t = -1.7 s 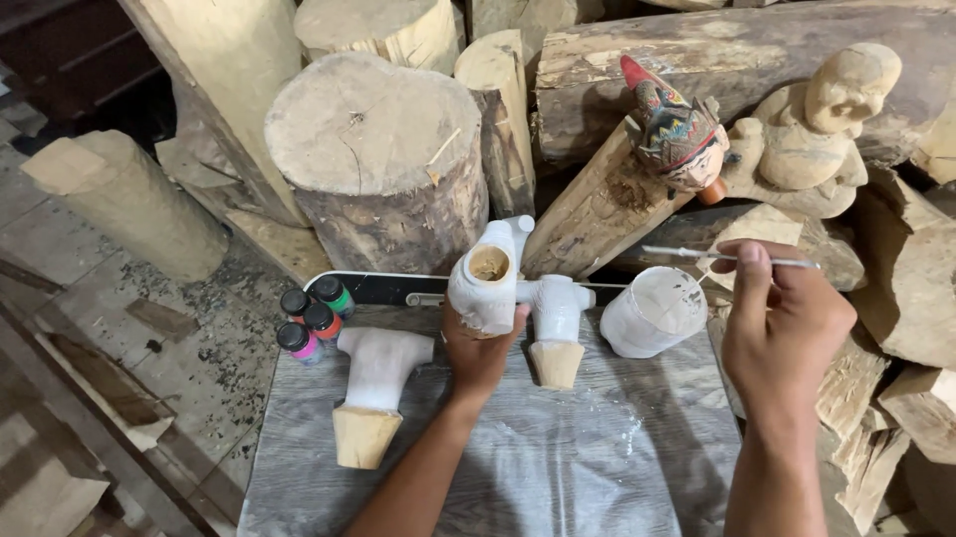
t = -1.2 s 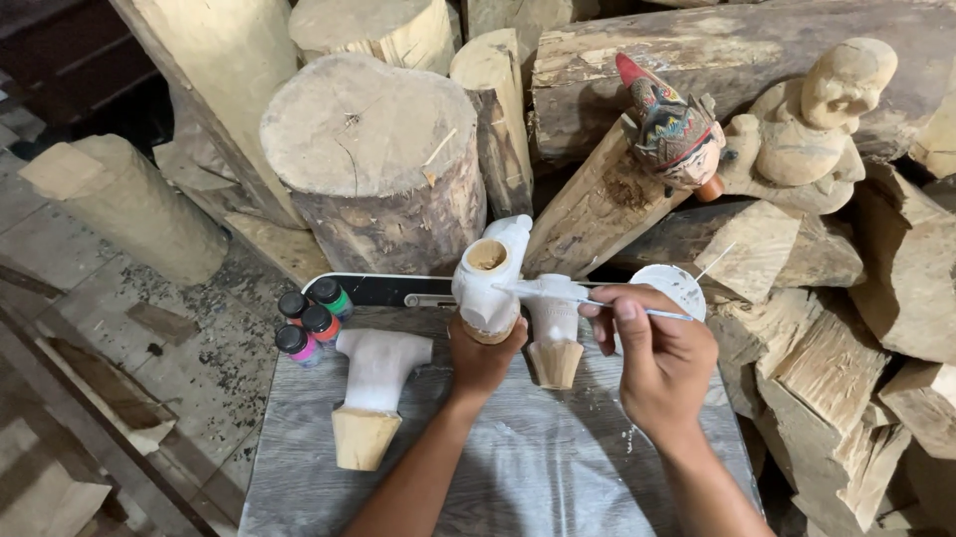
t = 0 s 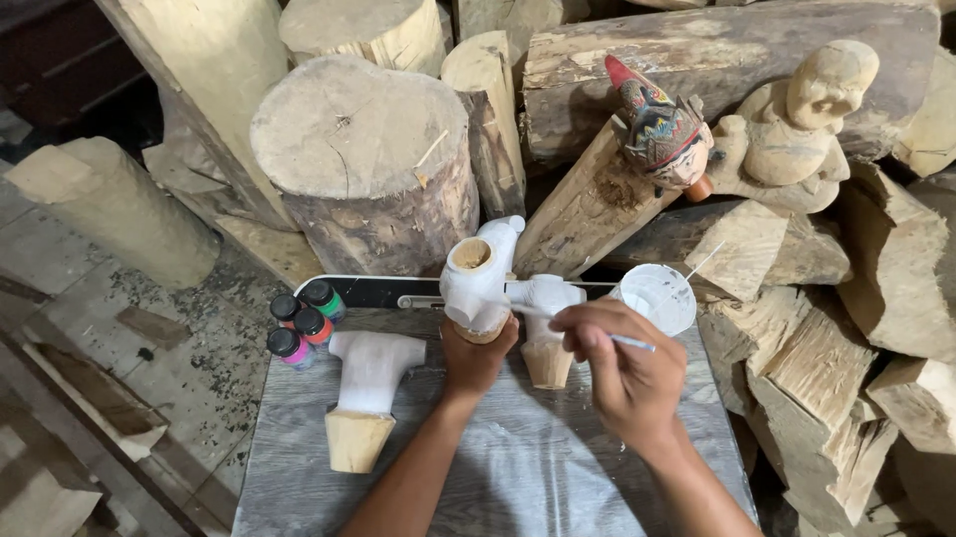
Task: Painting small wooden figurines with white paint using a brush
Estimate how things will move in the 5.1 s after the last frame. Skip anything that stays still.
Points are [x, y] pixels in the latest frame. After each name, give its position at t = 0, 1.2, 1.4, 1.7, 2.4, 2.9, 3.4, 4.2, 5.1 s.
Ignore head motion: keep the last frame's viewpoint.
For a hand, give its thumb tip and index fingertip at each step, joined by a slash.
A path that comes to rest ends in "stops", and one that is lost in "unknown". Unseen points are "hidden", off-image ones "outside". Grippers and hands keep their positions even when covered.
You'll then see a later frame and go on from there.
thin paintbrush: [575, 324] [583, 295] [595, 283] [590, 296] [570, 314] [577, 320] [571, 319] [569, 328] [569, 329]
right hand: [587, 324]/[561, 324] [606, 292]/[574, 291] [620, 285]/[589, 283] [613, 294]/[586, 296] [594, 313]/[566, 310] [603, 318]/[573, 316] [589, 319]/[563, 317] [590, 324]/[563, 330] [590, 333]/[566, 330]

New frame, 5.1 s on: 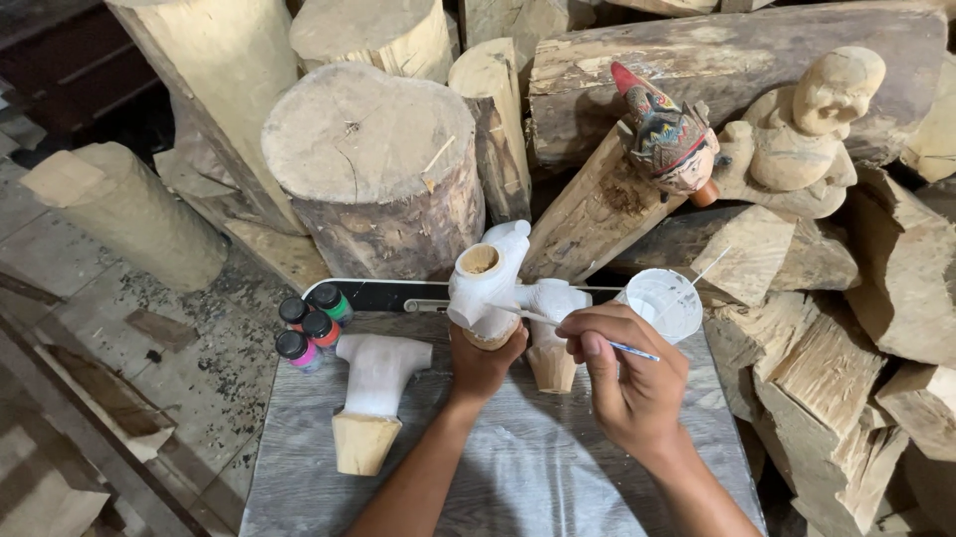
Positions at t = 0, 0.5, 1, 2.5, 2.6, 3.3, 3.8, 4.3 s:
white-painted wooden torso figurine: [484, 297] [485, 298] [485, 295] [483, 296] [485, 298] [468, 279] [470, 266] [472, 278]
thin paintbrush: [575, 331] [582, 329] [574, 334] [593, 316] [598, 300] [577, 286] [554, 304] [552, 308]
left hand: [527, 326]/[516, 327] [527, 327]/[519, 327] [527, 325]/[519, 327] [526, 332]/[514, 314] [528, 334]/[512, 308] [511, 308]/[464, 285] [504, 306]/[451, 291] [507, 304]/[460, 289]
right hand: [595, 335]/[572, 332] [599, 334]/[580, 327] [586, 344]/[570, 333] [609, 311]/[580, 312] [616, 298]/[590, 299] [585, 288]/[569, 276] [556, 311]/[542, 299] [559, 314]/[536, 301]

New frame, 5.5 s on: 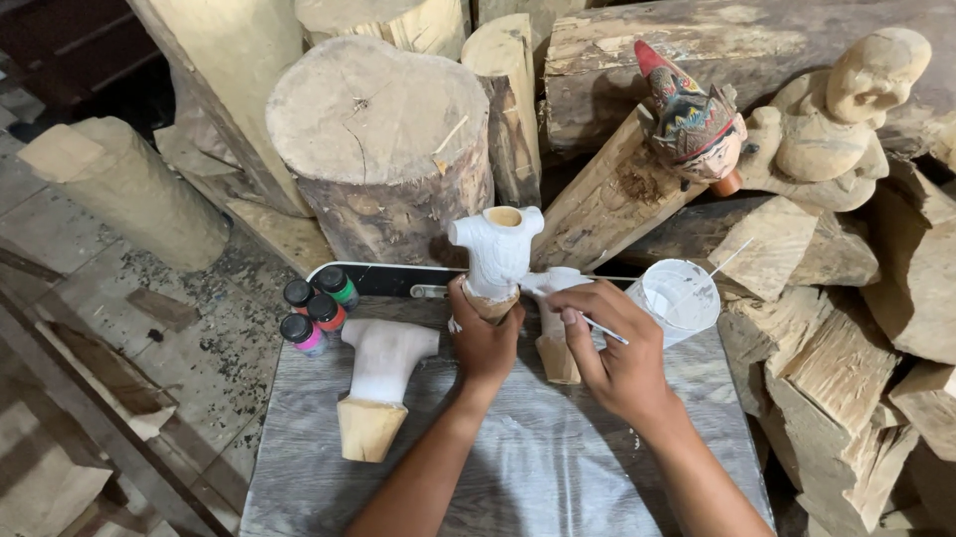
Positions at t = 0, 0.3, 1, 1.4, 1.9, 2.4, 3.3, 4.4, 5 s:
white-painted wooden torso figurine: [496, 261] [501, 263] [501, 261] [501, 263] [490, 259] [491, 260] [523, 272] [531, 277] [536, 280]
thin paintbrush: [571, 312] [572, 308] [568, 318] [570, 306] [683, 273] [683, 288] [566, 300] [588, 299] [599, 297]
left hand: [515, 305]/[480, 280] [514, 305]/[481, 276] [510, 302]/[476, 273] [512, 302]/[477, 274] [514, 305]/[477, 282] [514, 305]/[476, 281] [525, 310]/[492, 272] [527, 313]/[498, 272] [527, 311]/[503, 272]
right hand: [569, 305]/[544, 300] [573, 305]/[548, 298] [562, 312]/[548, 314] [567, 303]/[546, 297] [681, 271]/[677, 267] [657, 301]/[690, 331] [569, 304]/[554, 291] [594, 300]/[573, 293] [610, 297]/[586, 289]

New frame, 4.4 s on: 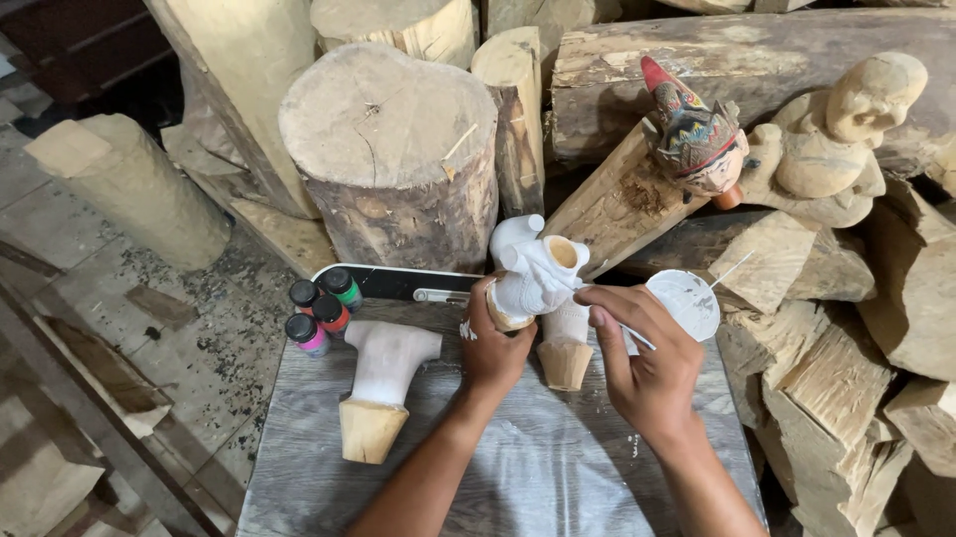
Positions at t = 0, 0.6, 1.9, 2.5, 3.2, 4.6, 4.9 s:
white-painted wooden torso figurine: [533, 282] [538, 285] [537, 279] [532, 275] [530, 273] [512, 268] [510, 267]
thin paintbrush: [592, 303] [603, 301] [589, 314] [590, 310] [576, 322] [592, 299] [583, 300]
right hand: [598, 304]/[577, 297] [614, 301]/[590, 294] [593, 311]/[572, 308] [595, 314]/[575, 308] [566, 313]/[550, 303] [592, 298]/[574, 287] [587, 301]/[566, 290]

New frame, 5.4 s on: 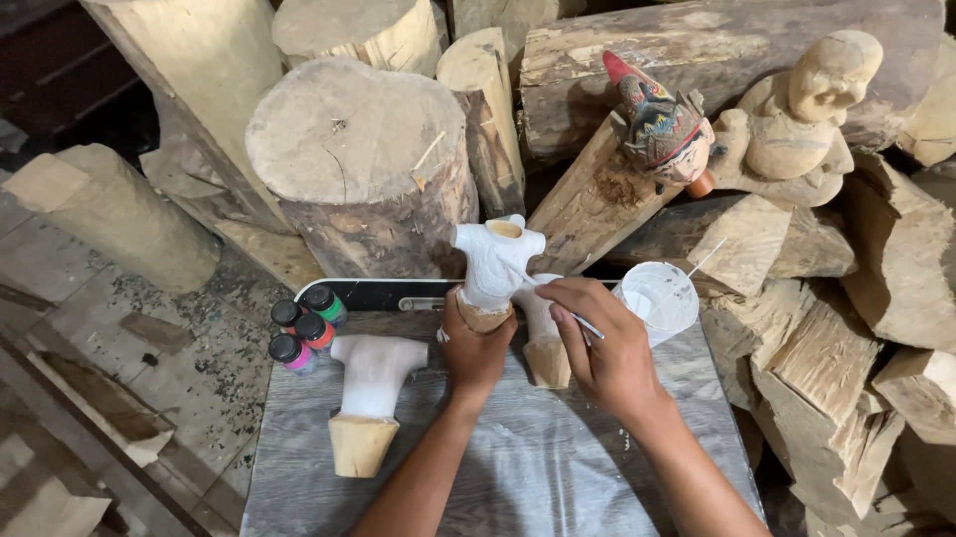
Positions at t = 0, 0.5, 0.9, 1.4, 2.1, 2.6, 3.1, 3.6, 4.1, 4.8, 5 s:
thin paintbrush: [556, 303] [558, 302] [566, 306] [717, 271] [706, 260] [681, 274] [690, 259] [594, 285] [589, 291] [571, 316] [587, 291]
left hand: [510, 310]/[477, 286] [510, 310]/[478, 286] [508, 310]/[475, 286] [509, 311]/[478, 296] [513, 311]/[485, 302] [520, 314]/[490, 296] [526, 321]/[496, 298] stops
right hand: [558, 303]/[538, 293] [553, 302]/[535, 293] [568, 303]/[546, 300] [710, 273]/[704, 275] [697, 255]/[719, 281] [676, 267]/[692, 289] [695, 254]/[683, 250] [598, 298]/[586, 279] [596, 301]/[580, 287] [573, 319]/[558, 319] [590, 297]/[573, 288]

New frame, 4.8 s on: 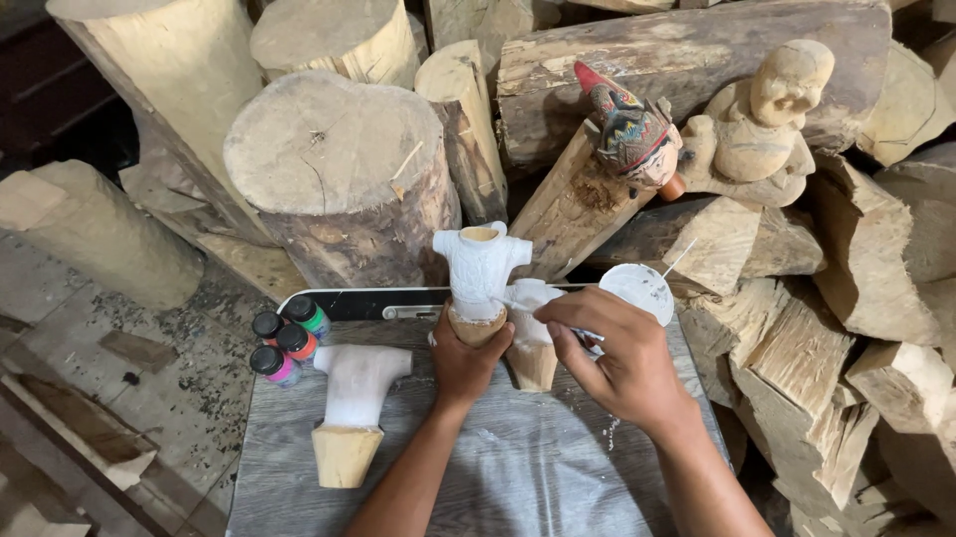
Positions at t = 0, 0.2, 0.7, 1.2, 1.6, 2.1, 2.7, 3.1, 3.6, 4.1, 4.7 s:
thin paintbrush: [548, 318] [564, 294] [559, 295] [551, 314] [548, 307] [554, 307] [542, 311] [566, 285] [568, 290] [526, 318] [609, 274]
right hand: [551, 321]/[536, 321] [567, 299]/[550, 291] [559, 305]/[543, 293] [546, 319]/[532, 312] [550, 314]/[537, 309] [556, 309]/[537, 303] [548, 310]/[529, 307] [567, 285]/[549, 278] [576, 294]/[558, 286] [549, 315]/[532, 318] [621, 274]/[603, 271]

